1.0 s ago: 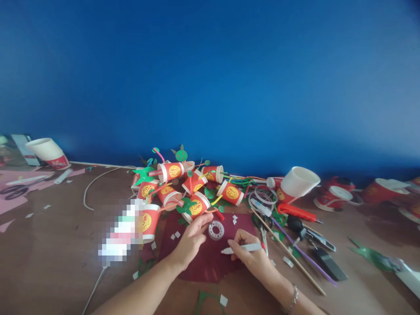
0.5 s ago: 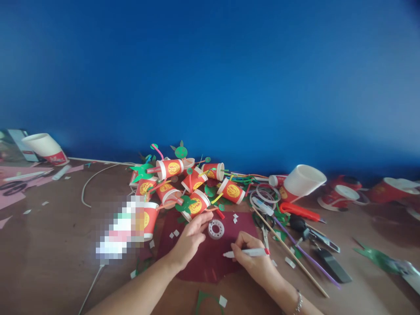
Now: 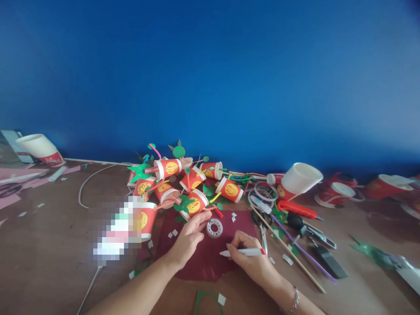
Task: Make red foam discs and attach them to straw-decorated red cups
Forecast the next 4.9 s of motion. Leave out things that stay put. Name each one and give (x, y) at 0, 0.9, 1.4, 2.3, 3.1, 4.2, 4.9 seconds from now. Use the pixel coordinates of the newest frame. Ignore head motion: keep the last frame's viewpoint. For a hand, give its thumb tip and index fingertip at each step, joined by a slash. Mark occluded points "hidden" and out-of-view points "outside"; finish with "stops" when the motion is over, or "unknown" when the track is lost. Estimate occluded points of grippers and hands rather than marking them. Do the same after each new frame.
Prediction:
white marker with red end: (243, 252) (245, 252) (245, 252) (246, 251) (245, 249) (244, 250) (254, 241)
right hand: (228, 245)/(235, 254) (229, 243)/(236, 253) (230, 245)/(237, 255) (232, 243)/(238, 253) (232, 242)/(238, 252) (229, 242)/(236, 252) (239, 230)/(247, 243)

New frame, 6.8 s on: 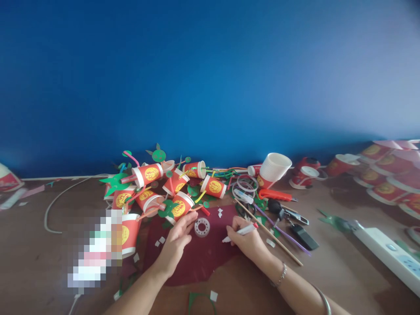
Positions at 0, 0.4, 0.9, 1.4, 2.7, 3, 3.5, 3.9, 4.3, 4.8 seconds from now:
left hand: (191, 240)/(196, 215) (191, 240)/(196, 214) (190, 239)/(196, 214) (191, 239)/(196, 214) (190, 239)/(196, 214) (190, 239)/(196, 214) (190, 239)/(196, 214) (192, 236)/(196, 217) (228, 282)/(241, 268) (240, 286)/(242, 270)
right hand: (228, 228)/(237, 236) (229, 227)/(237, 235) (230, 231)/(237, 238) (229, 229)/(237, 236) (227, 228)/(236, 236) (226, 229)/(235, 237) (229, 224)/(237, 232) (229, 217)/(236, 229) (222, 221)/(229, 230) (221, 228)/(230, 237)

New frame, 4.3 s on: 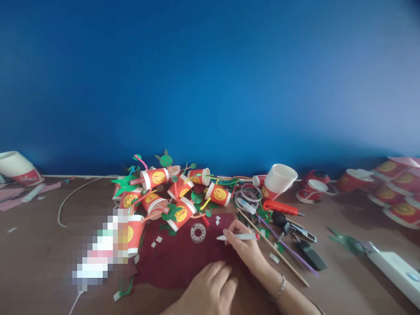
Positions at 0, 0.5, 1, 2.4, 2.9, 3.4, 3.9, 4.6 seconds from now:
white marker with red end: (238, 237) (237, 243) (236, 242) (240, 237) (252, 229) (247, 240) (248, 248) (245, 249)
left hand: (228, 294)/(242, 280) (240, 301)/(243, 284) (241, 302)/(244, 285) (244, 296)/(248, 282) (233, 292)/(241, 279) (241, 295)/(247, 280) (239, 292)/(244, 280) (238, 292)/(244, 281)
right hand: (224, 229)/(230, 239) (223, 236)/(231, 246) (221, 235)/(230, 246) (226, 226)/(234, 240) (239, 217)/(238, 223) (232, 230)/(237, 242) (231, 240)/(237, 248) (230, 242)/(236, 250)

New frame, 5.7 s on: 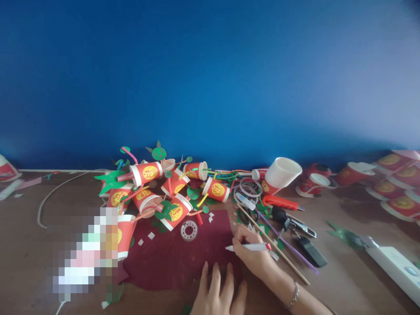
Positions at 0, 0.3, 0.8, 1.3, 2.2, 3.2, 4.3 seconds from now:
left hand: (235, 292)/(242, 281) (235, 292)/(242, 281) (235, 297)/(243, 282) (238, 304)/(245, 283) (236, 308)/(245, 283) (235, 309)/(246, 284) outside/(245, 277)

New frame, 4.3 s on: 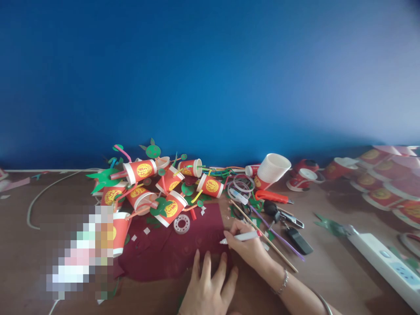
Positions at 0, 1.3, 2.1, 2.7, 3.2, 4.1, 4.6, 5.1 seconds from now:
left hand: (236, 313)/(238, 267) (235, 314)/(237, 268) outside/(237, 268) outside/(237, 268) (227, 291)/(236, 268) (236, 313)/(236, 268) (236, 314)/(237, 268) outside/(237, 268)

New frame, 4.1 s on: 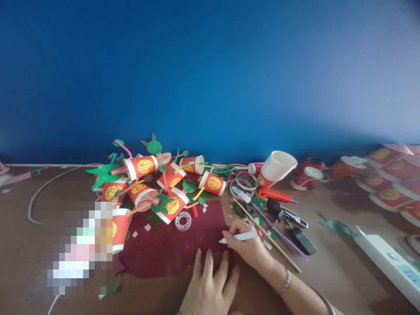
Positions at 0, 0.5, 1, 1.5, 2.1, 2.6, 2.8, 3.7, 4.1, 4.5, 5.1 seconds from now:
white marker with red end: (240, 237) (242, 237) (243, 236) (243, 237) (243, 237) (242, 236) (241, 236) (243, 236) (241, 238) (240, 238) (249, 227)
right hand: (226, 230)/(234, 239) (227, 232)/(234, 241) (230, 232)/(238, 240) (229, 232)/(236, 241) (229, 231)/(236, 240) (228, 230)/(236, 239) (227, 230)/(235, 239) (229, 230)/(238, 239) (226, 231)/(235, 240) (225, 232)/(233, 240) (232, 218)/(238, 231)

